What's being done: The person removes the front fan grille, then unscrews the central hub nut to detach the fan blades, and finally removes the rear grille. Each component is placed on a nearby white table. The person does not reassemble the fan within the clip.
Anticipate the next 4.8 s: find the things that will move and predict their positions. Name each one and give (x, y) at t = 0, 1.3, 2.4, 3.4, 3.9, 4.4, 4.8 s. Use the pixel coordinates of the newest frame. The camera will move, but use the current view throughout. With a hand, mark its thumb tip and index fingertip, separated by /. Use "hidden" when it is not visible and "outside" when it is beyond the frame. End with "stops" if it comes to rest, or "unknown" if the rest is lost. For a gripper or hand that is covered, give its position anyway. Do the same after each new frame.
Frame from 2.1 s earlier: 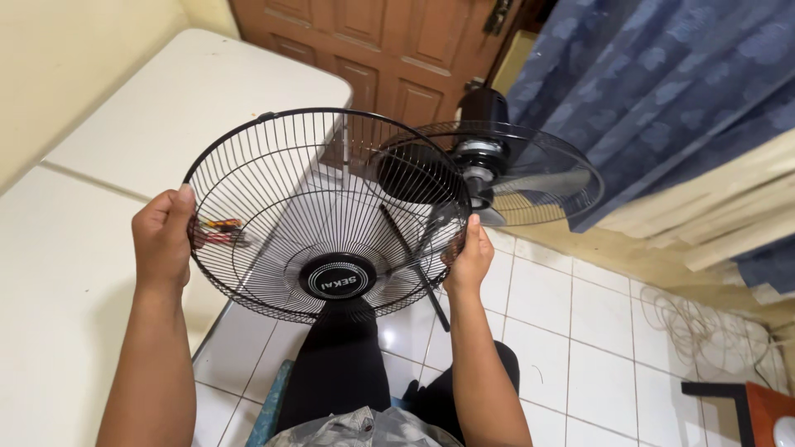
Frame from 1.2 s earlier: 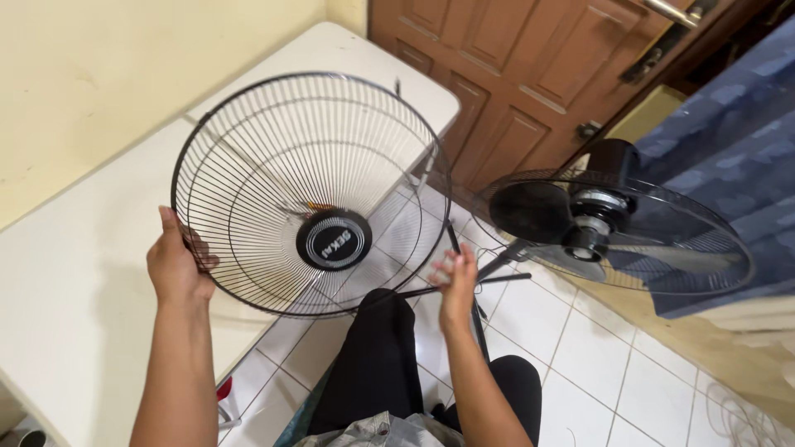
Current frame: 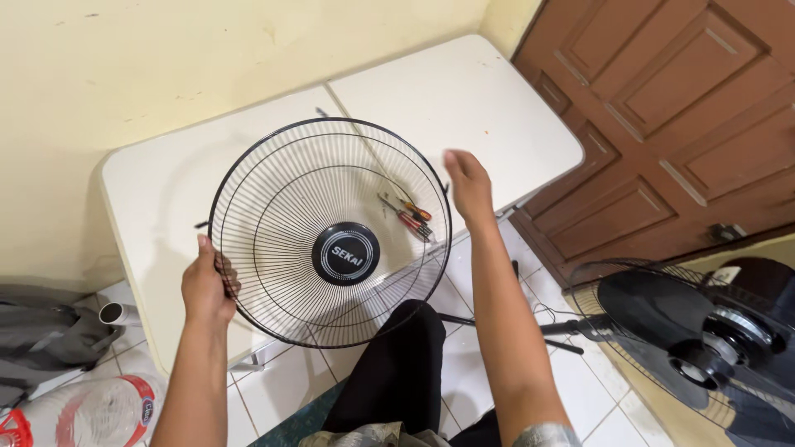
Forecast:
black wire front fan grille: (330, 233) (418, 175) (433, 120) (440, 98) (444, 90) stops
left hand: (199, 237)/(219, 263) (322, 167)/(323, 169) (391, 117)/(371, 121) (397, 112)/(365, 97) (401, 122)/(376, 105) (412, 137)/(400, 121) (428, 152)/(416, 135)
right hand: (449, 154)/(446, 155) (521, 209)/(509, 222) (504, 130)/(504, 144) (483, 130)/(505, 135) (478, 133)/(502, 137) (478, 157)/(498, 148) (469, 189)/(494, 170)

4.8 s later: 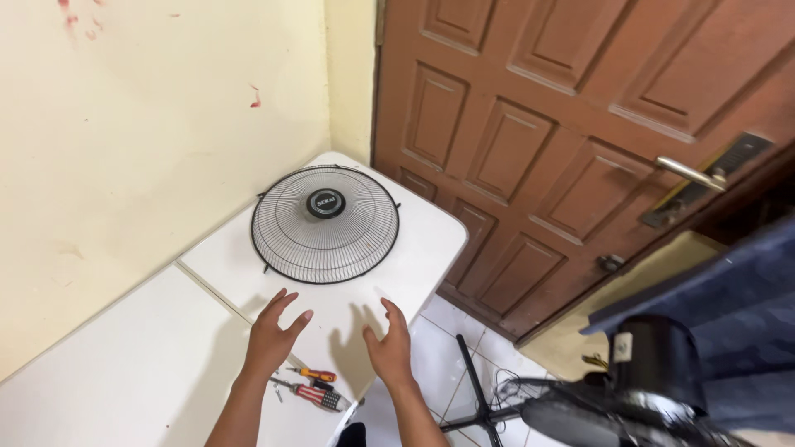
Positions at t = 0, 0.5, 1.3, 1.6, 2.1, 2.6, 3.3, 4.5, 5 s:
left hand: (310, 313)/(296, 294) (350, 365)/(342, 339) (518, 422)/(511, 394) (524, 413)/(512, 393) (568, 440)/(553, 417) outside/(656, 443) (557, 390)/(535, 357) (569, 374)/(564, 348) (562, 374)/(559, 349)
right hand: (366, 330)/(384, 299) (402, 400)/(422, 363) outside outside outside outside/(665, 439) outside outside outside

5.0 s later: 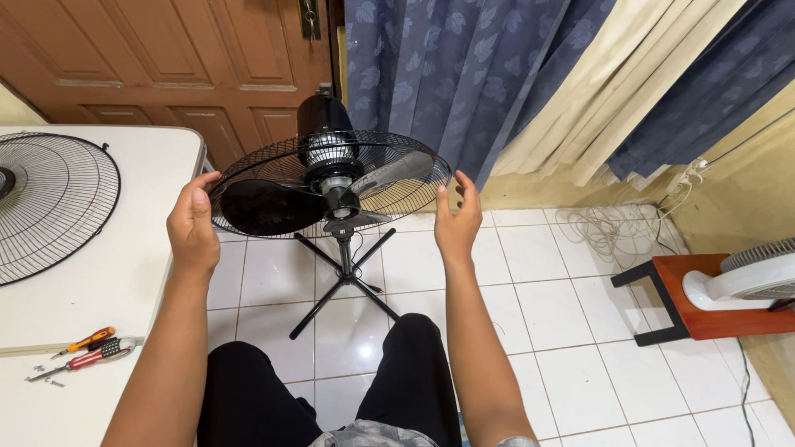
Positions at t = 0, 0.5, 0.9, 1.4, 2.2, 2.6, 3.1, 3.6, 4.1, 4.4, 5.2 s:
black plastic fan blades: (335, 199) (335, 199) (335, 199) (335, 195) (332, 185) (329, 185) (324, 180) stops
left hand: (199, 189)/(217, 176) (216, 217)/(214, 219) (319, 225)/(318, 201) (330, 212)/(331, 191) (320, 204)/(314, 217) (318, 201)/(316, 221) (314, 193)/(317, 214) (316, 195)/(313, 222) stops
right hand: (441, 186)/(456, 171) (382, 224)/(381, 222) (346, 218)/(345, 216) (340, 208)/(335, 219) (338, 211)/(339, 215) (338, 211)/(336, 214) (338, 200)/(332, 208) (334, 199)/(335, 208) (336, 199)/(342, 205) (337, 198)/(333, 212) (327, 201)/(344, 205)

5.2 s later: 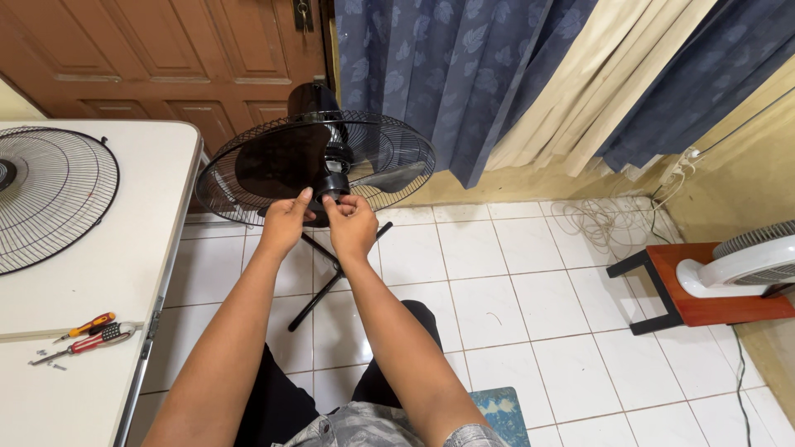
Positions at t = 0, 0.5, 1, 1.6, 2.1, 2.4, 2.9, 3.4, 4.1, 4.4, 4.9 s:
left hand: (309, 191)/(313, 217) (307, 190)/(318, 211) (307, 191)/(316, 210) (308, 190)/(315, 213) (308, 191)/(316, 211) (309, 191)/(316, 211) (307, 190)/(317, 206) (319, 201)/(320, 185) (312, 193)/(313, 169) (303, 185)/(310, 164) (292, 186)/(295, 170)

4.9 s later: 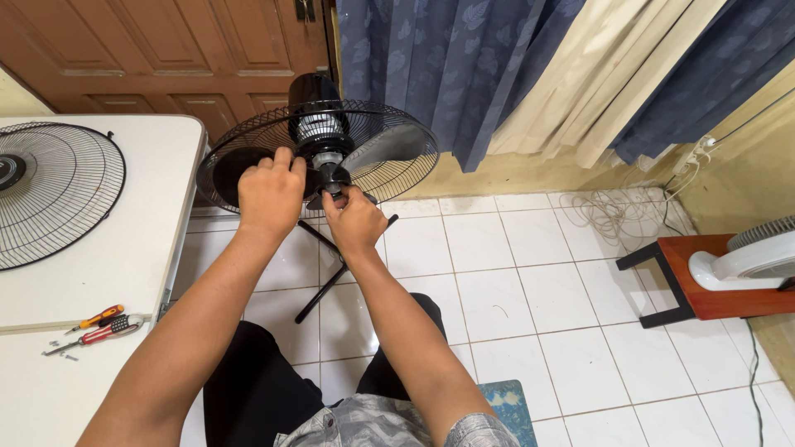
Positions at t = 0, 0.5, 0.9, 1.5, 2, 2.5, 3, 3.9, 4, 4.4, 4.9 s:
left hand: (291, 180)/(294, 164) (291, 173)/(294, 173) (297, 174)/(300, 174) (292, 179)/(292, 173) (280, 208)/(261, 209) (274, 206)/(251, 211) (275, 193)/(276, 199) stops

